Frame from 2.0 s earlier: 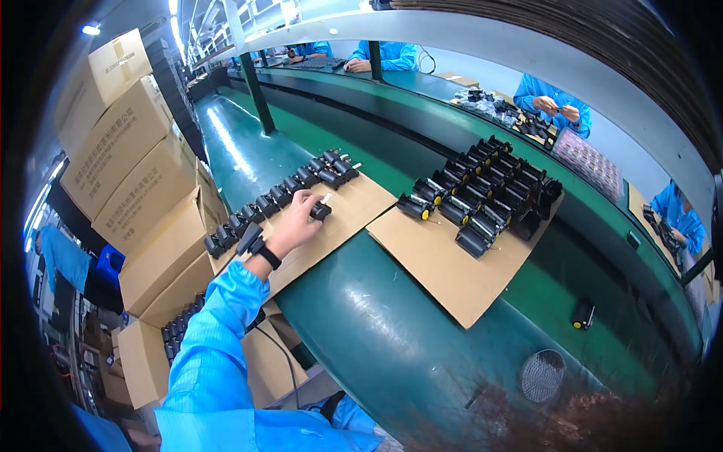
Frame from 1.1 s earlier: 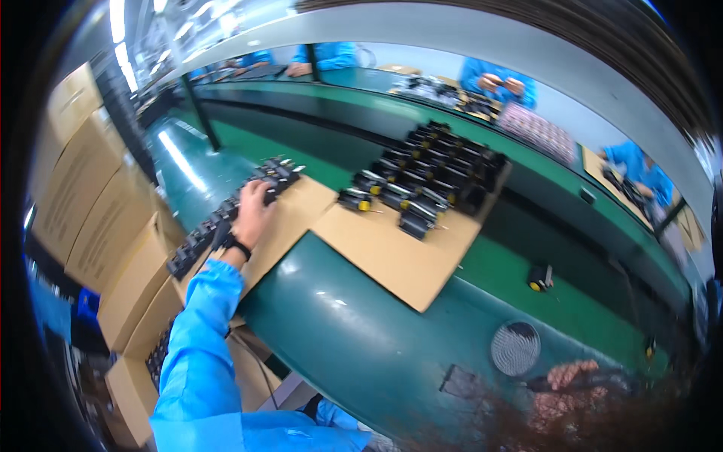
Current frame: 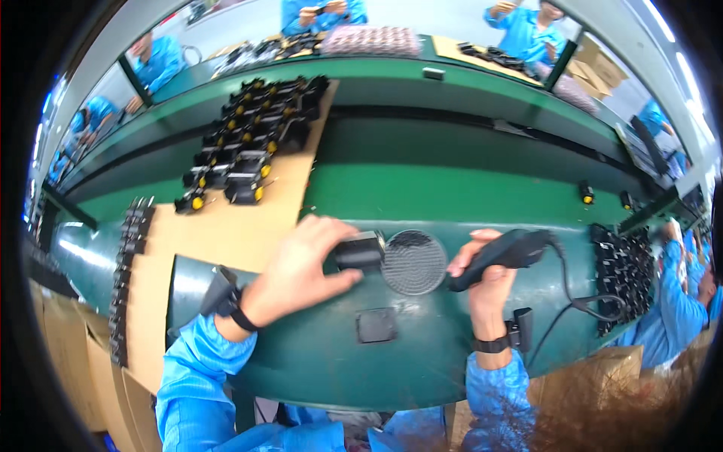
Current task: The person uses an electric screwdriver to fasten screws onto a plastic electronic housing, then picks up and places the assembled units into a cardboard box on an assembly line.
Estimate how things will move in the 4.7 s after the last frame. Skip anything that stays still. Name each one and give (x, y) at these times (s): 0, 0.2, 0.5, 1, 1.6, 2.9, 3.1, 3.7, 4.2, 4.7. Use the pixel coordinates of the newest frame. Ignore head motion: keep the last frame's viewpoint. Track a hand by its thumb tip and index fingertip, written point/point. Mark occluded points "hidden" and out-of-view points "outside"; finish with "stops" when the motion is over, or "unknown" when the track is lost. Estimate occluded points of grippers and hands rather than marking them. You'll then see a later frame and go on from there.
black electric screwdriver: (503, 253) (498, 255) (497, 260) (504, 280) (483, 258) (427, 325) (431, 329) (439, 308) (493, 248) (492, 249)
black plastic housing: (357, 252) (368, 327) (380, 331) (380, 333) (387, 335) (395, 332) stops
left hand: (353, 271)/(353, 232) (356, 343)/(358, 304) (368, 348)/(372, 315) (360, 348)/(365, 312) (358, 348)/(365, 311) unknown
right hand: (496, 270)/(475, 228) (500, 270)/(473, 227) (498, 276)/(473, 232) (546, 310)/(492, 255) (517, 279)/(466, 241) (463, 372)/(412, 307) (450, 373)/(404, 312) (489, 344)/(426, 284) (543, 253)/(472, 225) (538, 252)/(471, 229)

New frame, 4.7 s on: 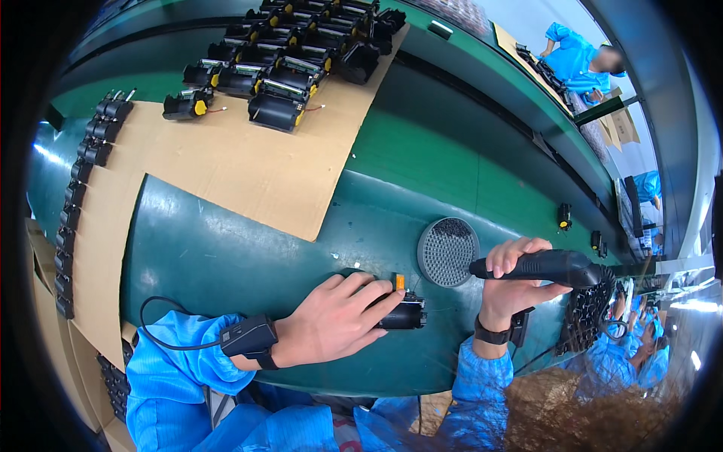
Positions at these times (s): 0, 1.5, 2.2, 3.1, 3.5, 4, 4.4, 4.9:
black electric screwdriver: (540, 267) (487, 331) (537, 306) hidden hidden hidden (535, 305) (542, 310)
black plastic housing: (400, 311) (393, 312) (398, 312) (128, 222) (92, 184) (91, 173) (86, 179) (86, 179)
black plastic housing: (277, 112) (277, 112) (277, 112) (277, 112) (277, 112) (277, 112) (277, 113) (338, 228)
left hand: (376, 332)/(398, 291) (384, 331)/(393, 283) (385, 331)/(402, 290) (149, 248)/(122, 196) (105, 183)/(82, 161) (102, 170)/(82, 151) (263, 134)/(272, 104) (327, 251)/(347, 191)
right hand: (575, 284)/(528, 242) (521, 360)/(455, 309) (581, 328)/(546, 288) unknown

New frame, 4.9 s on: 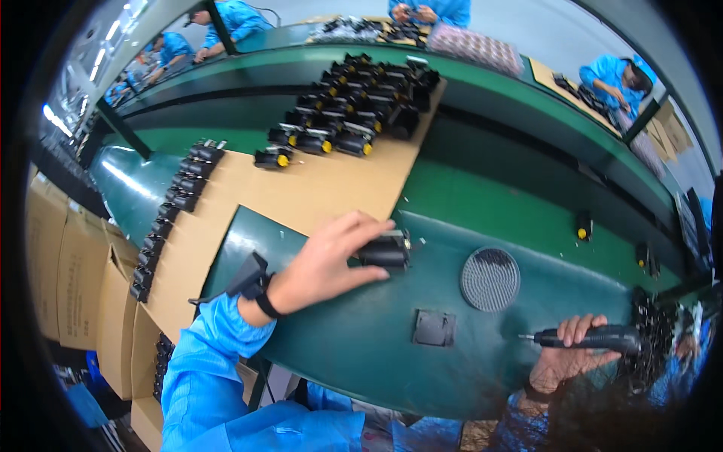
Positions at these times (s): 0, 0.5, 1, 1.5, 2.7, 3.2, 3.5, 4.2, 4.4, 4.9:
black electric screwdriver: (587, 338) (587, 341) (586, 340) (582, 325) (562, 331) (525, 333) (525, 336) (516, 341) (546, 325) (559, 288)
black plastic housing: (383, 251) (440, 335) stops
left hand: (378, 273)/(392, 223) (427, 352)/(452, 322) (422, 325)/(433, 314) (412, 351)/(435, 319) (421, 350)/(439, 319) stops
right hand: (620, 349)/(598, 318) (619, 352)/(595, 322) (618, 352)/(593, 323) (622, 352)/(584, 298) (610, 363)/(561, 310) (570, 366)/(512, 314) (564, 371)/(509, 318) (536, 372)/(488, 324) (588, 361)/(540, 303) (595, 313)/(550, 264)

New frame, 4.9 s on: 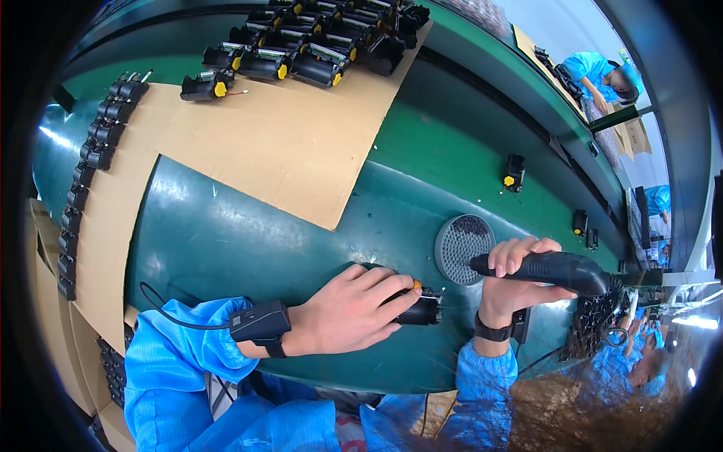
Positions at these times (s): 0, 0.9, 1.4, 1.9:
black electric screwdriver: (544, 270) (540, 270) (504, 328) (504, 324)
right hand: (578, 300)/(538, 244) (571, 303)/(528, 247) (564, 366)/(516, 311) (547, 360)/(495, 302)

